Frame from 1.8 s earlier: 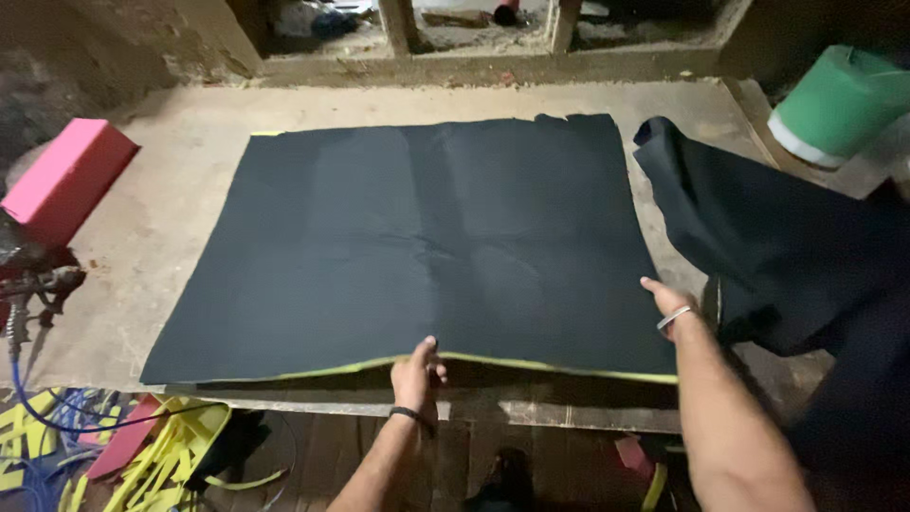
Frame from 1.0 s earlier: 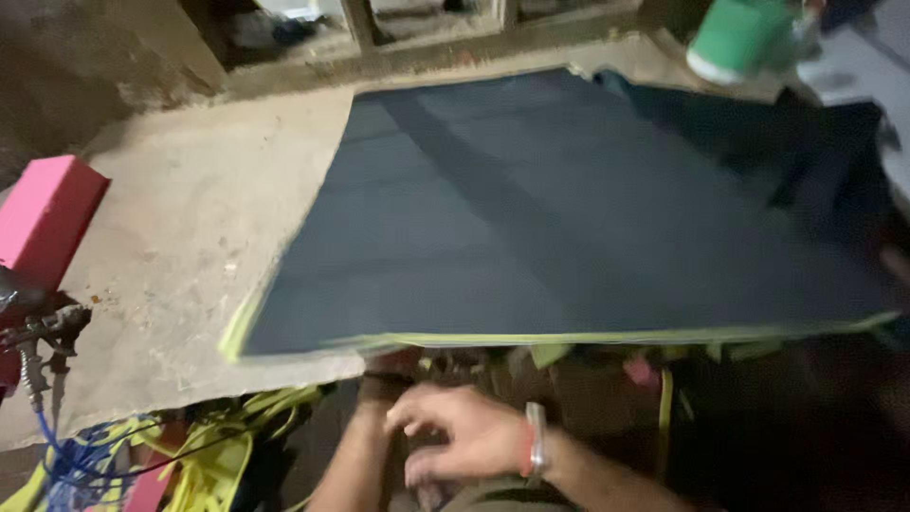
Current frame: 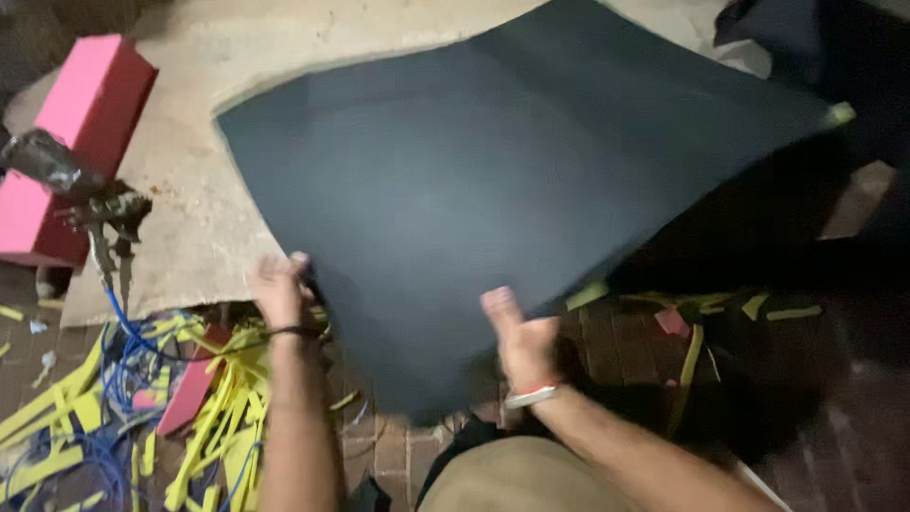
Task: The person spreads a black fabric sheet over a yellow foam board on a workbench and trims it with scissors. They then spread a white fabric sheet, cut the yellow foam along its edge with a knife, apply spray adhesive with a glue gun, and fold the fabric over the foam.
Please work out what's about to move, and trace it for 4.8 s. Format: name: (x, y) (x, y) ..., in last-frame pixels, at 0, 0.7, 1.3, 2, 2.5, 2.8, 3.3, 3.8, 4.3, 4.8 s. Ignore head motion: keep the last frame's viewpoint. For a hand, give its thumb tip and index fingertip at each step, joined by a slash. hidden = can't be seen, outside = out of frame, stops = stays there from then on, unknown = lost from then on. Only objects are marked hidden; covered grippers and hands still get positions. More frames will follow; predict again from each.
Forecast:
black fabric-covered foam sheet: (491, 185) (522, 144) (522, 134) (440, 209) (463, 230) (468, 235) (504, 207) (513, 195) (510, 184) (449, 166)
large metal scissors: (781, 172) (781, 172) (781, 172) (781, 172) (778, 174) (784, 172) (683, 282) (644, 285) (609, 285) (510, 292)
black fabric offcut strip: hidden hidden hidden hidden hidden hidden hidden (608, 299) (601, 302) (579, 301)
left hand: (312, 257)/(281, 256) (429, 268)/(434, 260) (412, 210)/(408, 234) (450, 320)/(445, 328) (571, 303)/(569, 309) (578, 306)/(581, 310) (561, 303)/(564, 306) (558, 299)/(562, 301) (561, 302)/(562, 307) (564, 313)/(557, 316)
right hand: (498, 294)/(493, 296) (541, 240)/(537, 245) (550, 246)/(552, 262) (731, 188)/(750, 174) (760, 186)/(782, 164) (768, 196)/(769, 199) (725, 294)/(719, 300) (677, 298)/(684, 304) (642, 296)/(656, 297) (533, 301)/(550, 303)

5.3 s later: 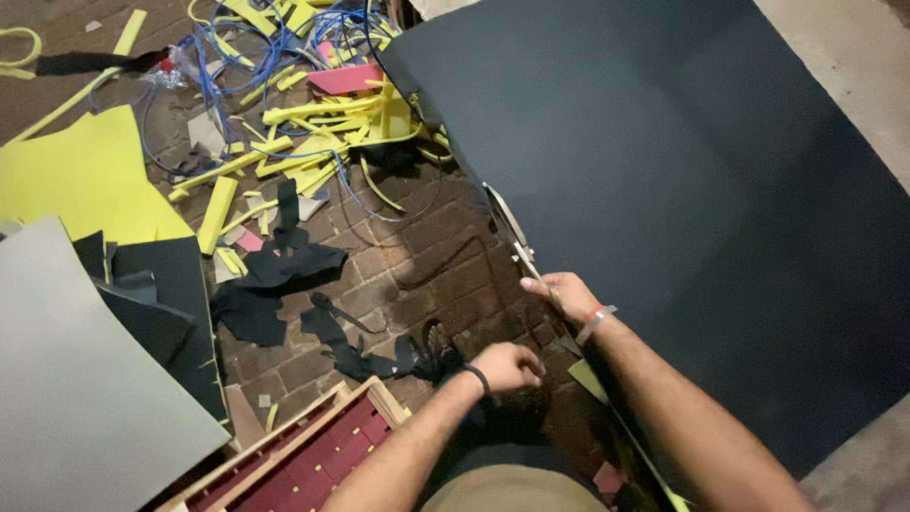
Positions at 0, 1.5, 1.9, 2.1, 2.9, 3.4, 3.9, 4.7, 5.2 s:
black fabric-covered foam sheet: (675, 213) (675, 213) (675, 213) (675, 213) (675, 213) (675, 213) (649, 192) (673, 282) (648, 263)
large metal scissors: (523, 255) (452, 142) (450, 132) (465, 144) (443, 113) outside outside outside outside
black fabric offcut strip: (557, 348) (470, 226) (434, 172) (423, 121) (421, 118) (306, 74) hidden hidden hidden
left hand: (535, 376)/(537, 364) (471, 230)/(462, 233) (446, 191)/(440, 179) (427, 102)/(428, 114) (424, 130)/(414, 141) (322, 92)/(291, 66) (418, 91)/(410, 82) (428, 115)/(425, 120) (442, 153)/(439, 167)
right hand: (523, 282)/(534, 299) (455, 165)/(467, 191) (453, 158)/(460, 184) (472, 170)/(479, 193) (443, 139)/(454, 160) outside outside (477, 229)/(491, 252) (506, 269)/(507, 278)

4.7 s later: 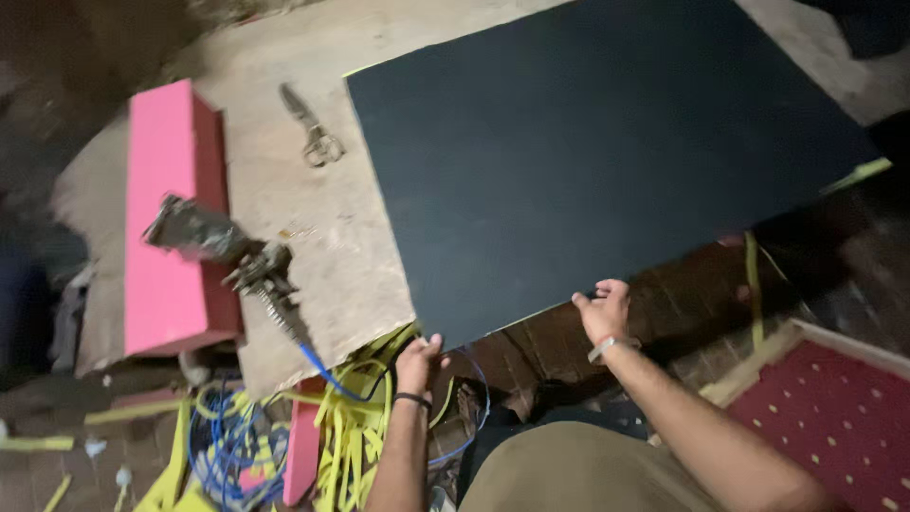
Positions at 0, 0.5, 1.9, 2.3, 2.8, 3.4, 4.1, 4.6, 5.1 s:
black fabric-covered foam sheet: (583, 149) (568, 165) (238, 414) outside outside outside stops
left hand: (439, 332)/(440, 337) (488, 321)/(498, 326) outside outside outside outside outside outside outside
right hand: (576, 293)/(597, 283) (626, 269)/(626, 270) (498, 157)/(497, 137) outside outside outside outside outside outside

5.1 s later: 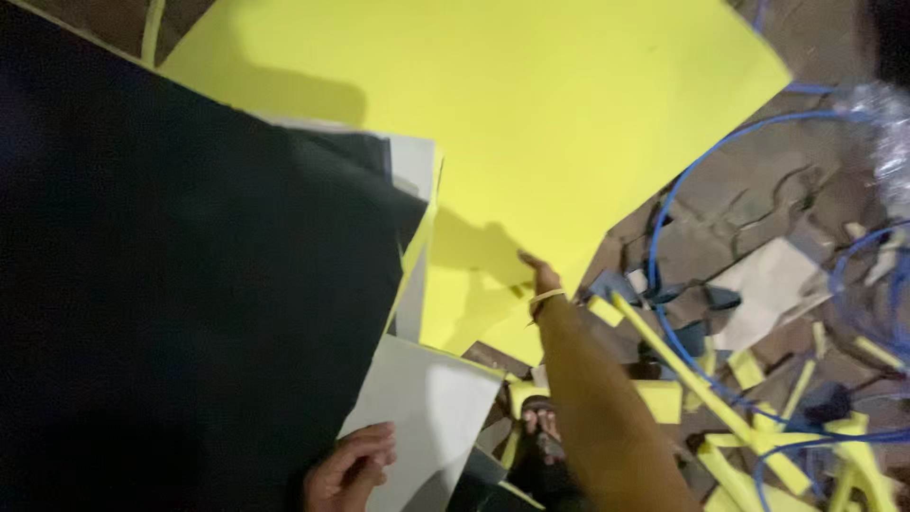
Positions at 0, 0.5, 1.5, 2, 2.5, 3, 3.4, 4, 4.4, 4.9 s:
yellow foam sheet: (519, 135) (512, 78) hidden hidden hidden hidden hidden hidden outside outside
left hand: (378, 447)/(388, 438) (392, 435)/(398, 409) unknown
right hand: (522, 253)/(533, 265) (650, 110)/(651, 90) unknown

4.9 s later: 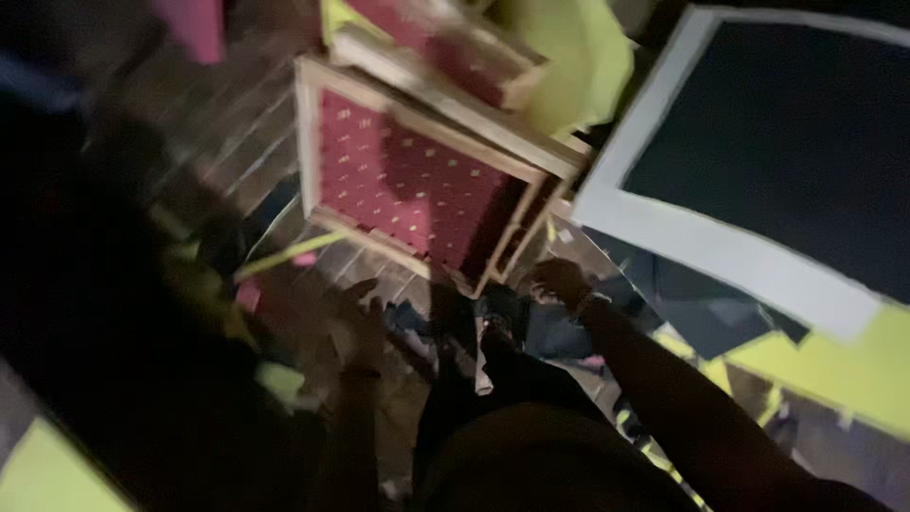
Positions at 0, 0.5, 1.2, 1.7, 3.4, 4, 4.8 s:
white and grey fabric sheet: hidden (704, 333) (704, 333) (701, 347) outside outside outside
left hand: (379, 299)/(374, 286) (563, 295)/(570, 288) (649, 333)/(648, 330) (648, 333)/(643, 325) outside outside outside
right hand: (535, 260)/(528, 263) (648, 408)/(640, 399) (691, 343)/(722, 355) (707, 353)/(704, 359) outside outside outside

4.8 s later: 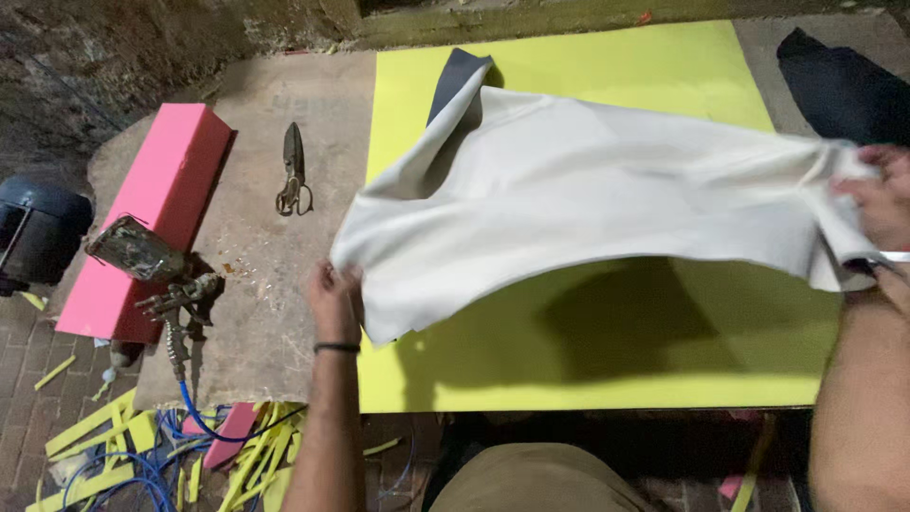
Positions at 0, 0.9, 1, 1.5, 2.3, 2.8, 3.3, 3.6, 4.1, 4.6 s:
white and grey fabric sheet: (569, 192) (576, 238) (574, 249) (559, 282) (596, 289) (574, 285) (600, 300) (581, 302) (590, 285) (584, 278)
left hand: (361, 276)/(347, 259) (372, 261)/(387, 256) (351, 279)/(354, 278) (365, 335)/(364, 334) (358, 327)/(356, 332) (343, 336)/(340, 340) (355, 359)/(350, 358) (356, 361)/(345, 362) (355, 360)/(342, 363) (353, 360)/(337, 361)
right hand: (774, 199)/(798, 174) (841, 261)/(831, 235) (862, 283)/(844, 261) (778, 338)/(780, 326) (819, 331)/(814, 330) (779, 360)/(788, 356) (825, 369)/(841, 364) (826, 382)/(843, 373) (865, 371)/(887, 374) (828, 365)/(853, 343)

